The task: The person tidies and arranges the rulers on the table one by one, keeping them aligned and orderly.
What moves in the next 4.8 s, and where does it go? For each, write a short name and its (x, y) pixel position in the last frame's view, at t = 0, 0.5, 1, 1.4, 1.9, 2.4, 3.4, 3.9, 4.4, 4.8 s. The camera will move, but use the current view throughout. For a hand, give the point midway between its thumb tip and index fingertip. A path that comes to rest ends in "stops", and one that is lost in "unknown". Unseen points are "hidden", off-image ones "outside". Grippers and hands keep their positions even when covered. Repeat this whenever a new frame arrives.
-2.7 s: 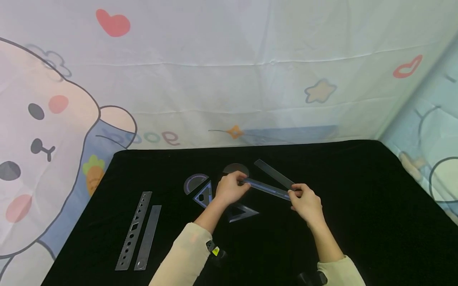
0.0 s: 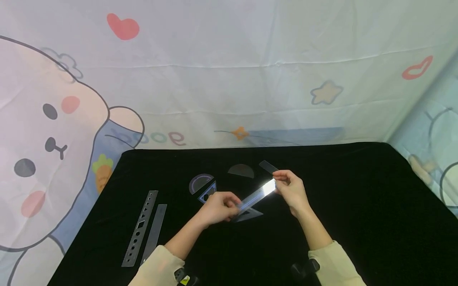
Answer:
blue-striped straight ruler: (255, 197) (246, 205) (237, 204) (233, 205) (224, 211) (211, 216) (187, 227) (179, 229) (174, 231) (170, 233)
left hand: (238, 204) (236, 211) (229, 212) (227, 214) (219, 220) (206, 223) (184, 232) (176, 235) (171, 237) (167, 239)
right hand: (271, 176) (259, 176) (247, 176) (239, 179) (231, 184) (218, 187) (196, 197) (190, 199) (184, 200) (180, 201)

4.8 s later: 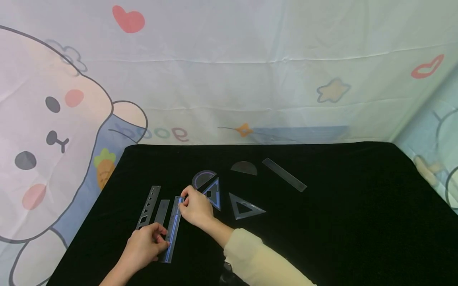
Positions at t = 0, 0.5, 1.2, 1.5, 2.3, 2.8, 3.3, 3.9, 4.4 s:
blue-striped straight ruler: (172, 228) (172, 229) (171, 228) (171, 228) (171, 228) (172, 227) (172, 228) (184, 212) (184, 212)
left hand: (170, 234) (169, 234) (168, 233) (169, 233) (168, 233) (168, 233) (169, 228) (175, 217) (191, 203)
right hand: (183, 197) (181, 198) (181, 201) (181, 202) (180, 202) (180, 201) (182, 199) (191, 195) (207, 189)

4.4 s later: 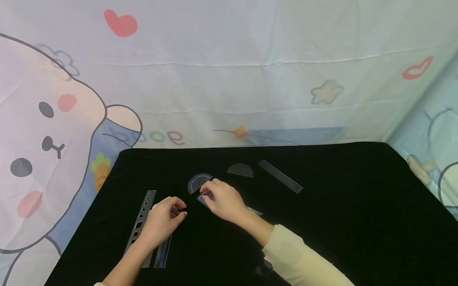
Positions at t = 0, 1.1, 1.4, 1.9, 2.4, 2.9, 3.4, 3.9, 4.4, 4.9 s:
left hand: (187, 207) (224, 176) (233, 171) (245, 166) (253, 160) (261, 158) (261, 159) (262, 159) (260, 156) (258, 161)
right hand: (203, 192) (248, 181) (262, 179) (281, 178) (294, 178) (298, 180) (297, 180) (297, 179) (299, 174) (300, 174)

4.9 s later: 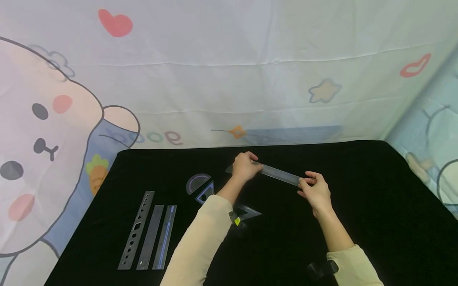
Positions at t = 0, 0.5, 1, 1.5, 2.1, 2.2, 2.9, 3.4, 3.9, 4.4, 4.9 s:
clear straight ruler: (280, 175) (279, 176) (275, 178) (270, 184) (259, 193) (256, 194) (242, 204) (230, 212) (215, 218) (201, 227) (190, 232)
left hand: (256, 161) (252, 168) (250, 175) (250, 185) (244, 198) (243, 200) (235, 210) (226, 219) (212, 226) (197, 232) (187, 237)
right hand: (298, 173) (296, 171) (292, 169) (285, 168) (268, 168) (265, 168) (250, 173) (237, 178) (223, 184) (209, 191) (199, 197)

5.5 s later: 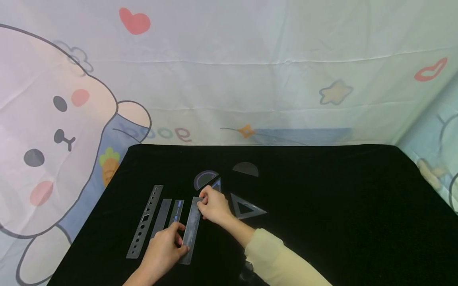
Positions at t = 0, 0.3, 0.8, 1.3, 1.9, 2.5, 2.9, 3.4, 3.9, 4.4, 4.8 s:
clear straight ruler: (191, 230) (188, 230) (187, 230) (187, 230) (187, 228) (187, 228) (191, 215) stops
left hand: (189, 233) (186, 233) (185, 233) (185, 232) (186, 232) (185, 232) (186, 228) (199, 219) (210, 211) (221, 203) (226, 200)
right hand: (200, 197) (197, 197) (195, 199) (196, 199) (196, 199) (196, 199) (196, 198) (201, 196) (216, 196) (235, 191) (242, 190)

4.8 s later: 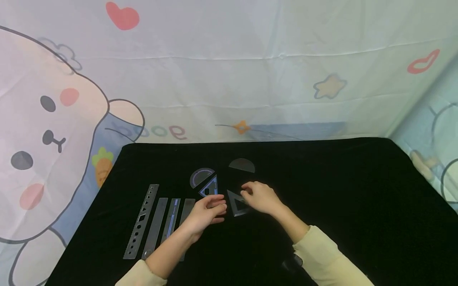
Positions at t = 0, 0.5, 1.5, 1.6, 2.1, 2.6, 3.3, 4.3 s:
clear gray triangular set square: (240, 205) (240, 205) (244, 207) (244, 207) (244, 204) (241, 196) (236, 195) (229, 219)
left hand: (223, 197) (226, 193) (232, 194) (232, 194) (231, 190) (228, 192) (226, 196) (219, 208)
right hand: (239, 187) (242, 190) (242, 195) (243, 195) (243, 193) (243, 187) (240, 188) (233, 202)

